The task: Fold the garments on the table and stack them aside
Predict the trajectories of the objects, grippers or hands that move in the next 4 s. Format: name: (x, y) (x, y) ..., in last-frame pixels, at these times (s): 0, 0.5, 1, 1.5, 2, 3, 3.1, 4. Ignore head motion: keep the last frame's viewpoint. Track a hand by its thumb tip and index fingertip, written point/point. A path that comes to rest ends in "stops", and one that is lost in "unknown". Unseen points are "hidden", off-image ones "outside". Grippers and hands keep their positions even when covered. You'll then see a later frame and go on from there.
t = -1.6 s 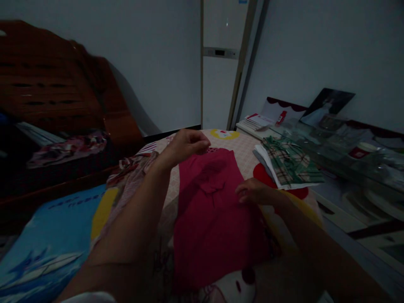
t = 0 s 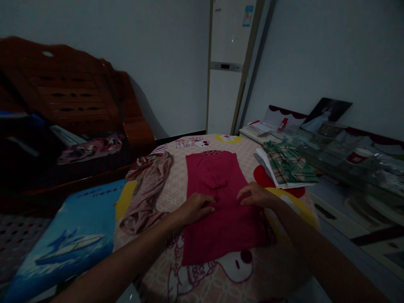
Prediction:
magenta shirt: (221, 206) (221, 205) (219, 190) (217, 180) (216, 183) (217, 177) stops
left hand: (214, 209)/(214, 211) (215, 210)/(216, 208) (207, 167)/(208, 168) (204, 150)/(205, 149) (208, 159)/(210, 156) (193, 180)/(187, 187) (194, 180)/(188, 185) (193, 193)/(191, 177)
right hand: (241, 204)/(238, 203) (242, 206)/(240, 204) (234, 165)/(230, 165) (225, 150)/(223, 149) (221, 158)/(218, 155) (244, 184)/(251, 188) (246, 184)/(250, 186) (247, 191)/(248, 185)

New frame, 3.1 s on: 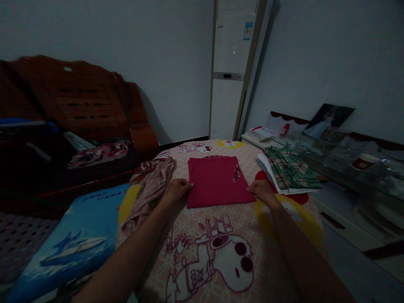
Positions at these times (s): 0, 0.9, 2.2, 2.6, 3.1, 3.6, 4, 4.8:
magenta shirt: (218, 182) (219, 182) (215, 185) (215, 185) (216, 188) (217, 182) (219, 190) (221, 190)
left hand: (196, 184)/(190, 189) (194, 198)/(193, 181) (204, 171)/(200, 163) (193, 162)/(189, 161) (194, 164)/(193, 162) (196, 160)/(198, 158) (193, 192)/(202, 190) (216, 178)/(222, 175)
right hand: (247, 189)/(252, 191) (248, 196)/(250, 190) (226, 175)/(228, 167) (234, 163)/(233, 162) (229, 161)/(226, 160) (237, 157)/(233, 155) (246, 188)/(238, 186) (238, 175)/(233, 177)

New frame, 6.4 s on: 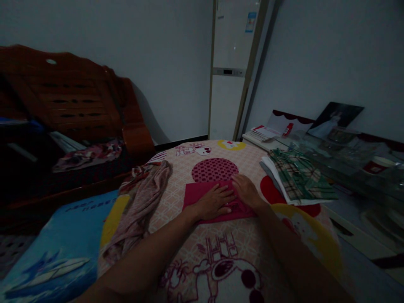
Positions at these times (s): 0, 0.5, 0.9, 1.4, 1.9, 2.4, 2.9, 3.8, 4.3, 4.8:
left hand: (232, 212)/(238, 199) (232, 204)/(238, 198) (220, 200)/(222, 184) (213, 193)/(214, 180) (203, 181)/(204, 181) (204, 185)/(204, 178) (201, 182)/(201, 177) (195, 186)/(193, 186) (196, 186)/(196, 184) (213, 190)/(213, 185)
right hand: (235, 182)/(231, 177) (231, 189)/(226, 179) (227, 192)/(227, 179) (226, 192)/(227, 179) (227, 193)/(227, 179) (227, 193)/(227, 179) (227, 192)/(228, 179) (244, 183)/(245, 182) (244, 184)/(246, 181) (235, 182)/(231, 175)

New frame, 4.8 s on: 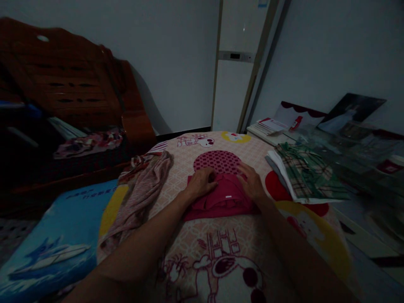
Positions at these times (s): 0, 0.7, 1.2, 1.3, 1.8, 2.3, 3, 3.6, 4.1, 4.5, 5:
magenta shirt: (223, 197) (222, 195) (223, 196) (223, 196) (223, 195) (224, 196) (223, 196) (224, 196) (225, 195) (226, 190) (226, 189)
left hand: (215, 183)/(215, 178) (213, 179)/(214, 181) (213, 179)/(214, 181) (213, 178)/(214, 181) (213, 179)/(214, 180) (219, 185)/(227, 182) (220, 184)/(226, 184) (198, 177)/(199, 177) (200, 179)/(195, 180) (202, 172)/(196, 173) (199, 175)/(198, 175)
right hand: (238, 176)/(235, 169) (226, 185)/(220, 178) (229, 182)/(226, 177) (229, 181)/(228, 179) (233, 180)/(230, 182) (236, 184)/(228, 185) (249, 176)/(243, 177) (247, 178)/(248, 175) (247, 176)/(250, 175) (250, 173)/(255, 173) (251, 173)/(256, 173)

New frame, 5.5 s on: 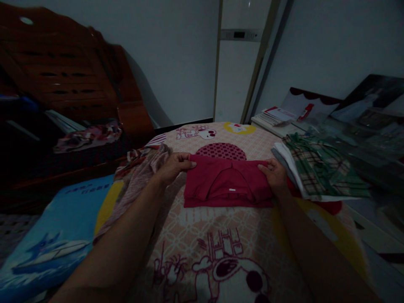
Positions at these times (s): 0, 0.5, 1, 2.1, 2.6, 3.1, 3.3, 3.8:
magenta shirt: (228, 182) (227, 184) (233, 181) (329, 164) stops
pale pink patterned garment: (138, 178) (138, 178) (138, 178) (138, 178) (138, 178) (137, 170) (151, 170) (216, 179)
left hand: (197, 166)/(197, 165) (198, 171)/(194, 174) (203, 161)/(199, 160) (309, 148)/(314, 140) (221, 156)/(224, 150) (168, 160)/(166, 160) (189, 151)/(189, 153) (218, 163)/(222, 160)
right hand: (258, 166)/(263, 165) (254, 170)/(257, 168) (272, 173)/(268, 158) (362, 182)/(361, 178) unknown

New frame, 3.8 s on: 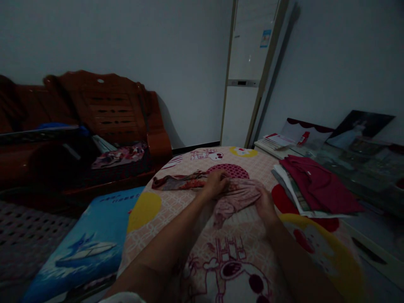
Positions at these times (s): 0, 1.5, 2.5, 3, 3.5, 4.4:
pale pink patterned garment: (224, 192) (226, 188) (222, 192) (223, 187) (229, 191) (221, 182)
left hand: (226, 180)/(228, 178) (196, 164)/(195, 164) (199, 175)/(195, 178) (195, 171)/(193, 171) (212, 174)/(213, 166) (197, 157)/(196, 160)
right hand: (258, 185)/(252, 183) (254, 189)/(254, 189) (256, 191)/(255, 194) (257, 186)/(256, 188) unknown

